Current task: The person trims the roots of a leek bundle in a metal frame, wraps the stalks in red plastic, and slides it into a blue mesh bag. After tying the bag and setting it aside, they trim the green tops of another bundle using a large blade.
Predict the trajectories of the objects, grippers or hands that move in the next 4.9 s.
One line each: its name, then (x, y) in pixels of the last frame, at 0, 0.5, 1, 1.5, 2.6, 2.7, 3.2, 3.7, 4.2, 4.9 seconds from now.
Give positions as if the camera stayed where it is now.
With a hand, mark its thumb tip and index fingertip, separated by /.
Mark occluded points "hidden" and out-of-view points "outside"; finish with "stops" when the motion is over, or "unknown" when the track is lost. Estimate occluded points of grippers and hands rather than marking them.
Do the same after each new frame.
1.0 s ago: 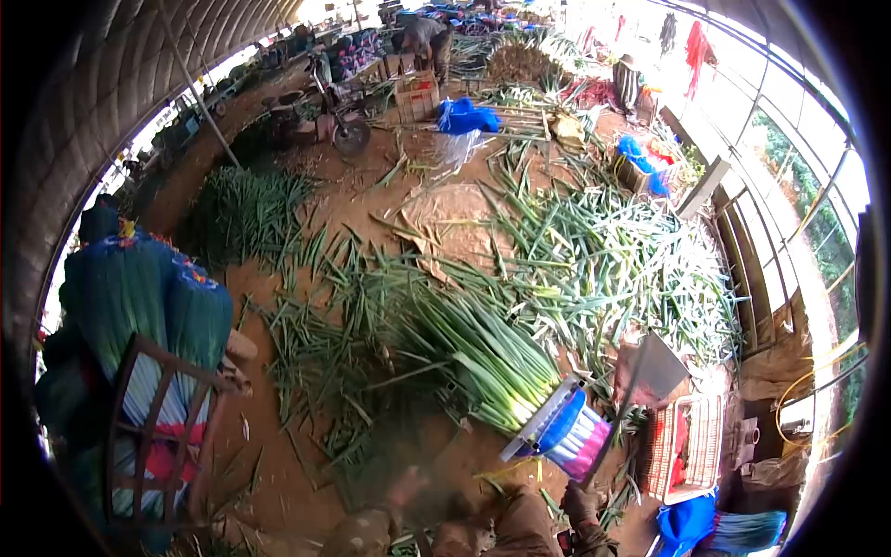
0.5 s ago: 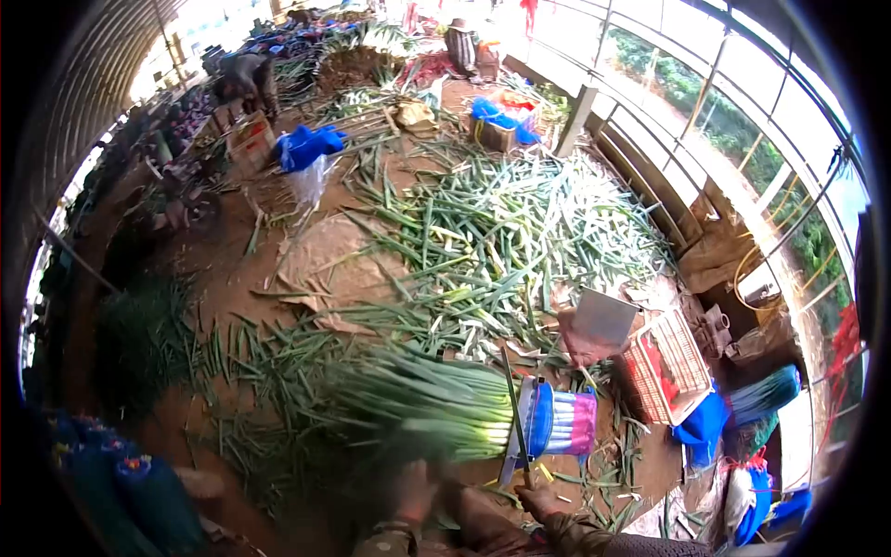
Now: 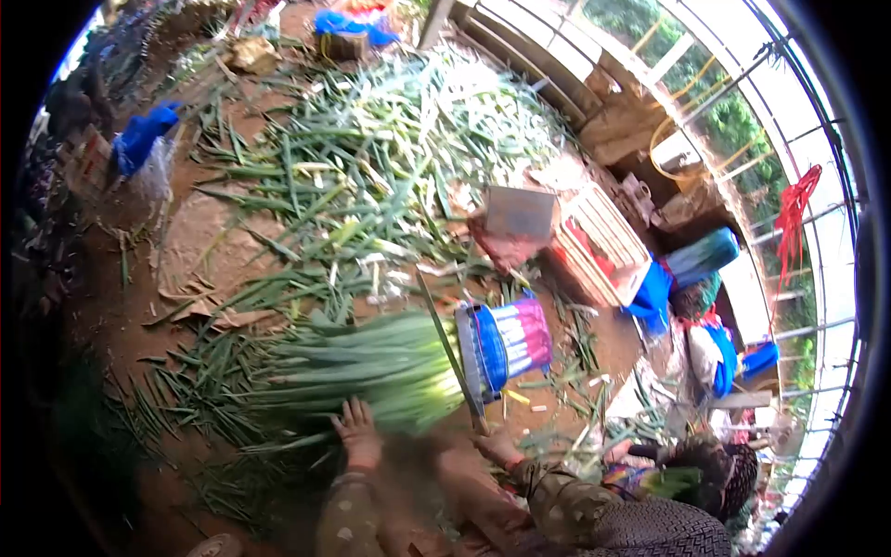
large long blade: (450, 351) (410, 349) (396, 346) (413, 344) (389, 293) (388, 292) (390, 292) (391, 296) (391, 299) (411, 291)
left hand: (381, 435)/(360, 399) (357, 437)/(355, 411) (357, 451)/(351, 416) (362, 438)/(359, 408) (363, 412)/(355, 373) (364, 415)/(357, 377) (362, 408)/(352, 373) (347, 340)/(352, 310) (308, 230)/(316, 235) (361, 318)/(366, 304)
right hand: (467, 435)/(472, 436) (413, 436)/(418, 421) (382, 409)/(385, 410) (385, 408)/(387, 412) (372, 362)/(376, 365) stops

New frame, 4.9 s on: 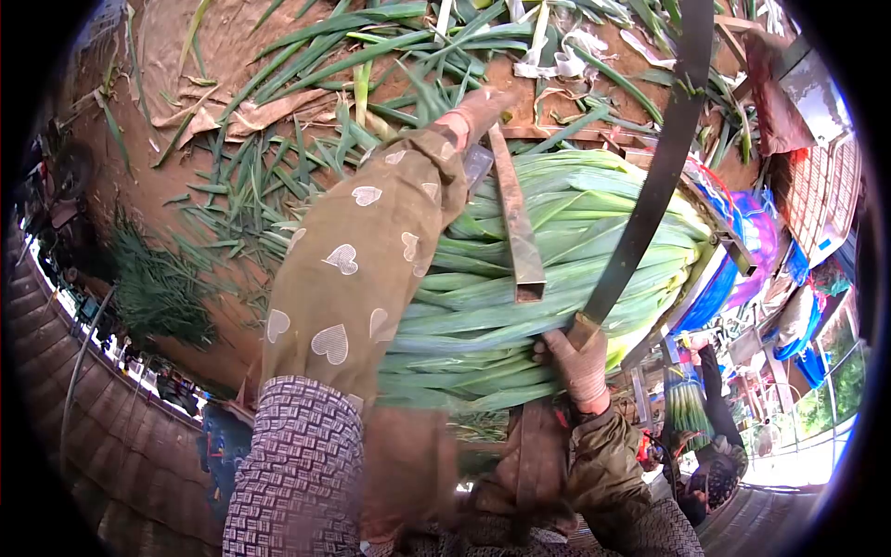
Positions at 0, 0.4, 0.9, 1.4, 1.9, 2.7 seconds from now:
large long blade: (668, 167) (683, 175) (663, 208) (524, 287) (499, 228) (531, 390)
leek bundle in blue mesh bag: (550, 272) (540, 274) (535, 295) (540, 290) (525, 289) (553, 292)
left hand: (507, 122)/(519, 90) (485, 156)/(481, 155) (473, 157)/(466, 165) (468, 158)/(463, 159) (458, 158)/(453, 162) (458, 192)/(462, 188)
right hand: (546, 330)/(549, 332) (546, 324)/(550, 324) (574, 417)/(572, 411) (537, 515)/(550, 467) (527, 324)/(520, 269) (552, 460)/(542, 404)

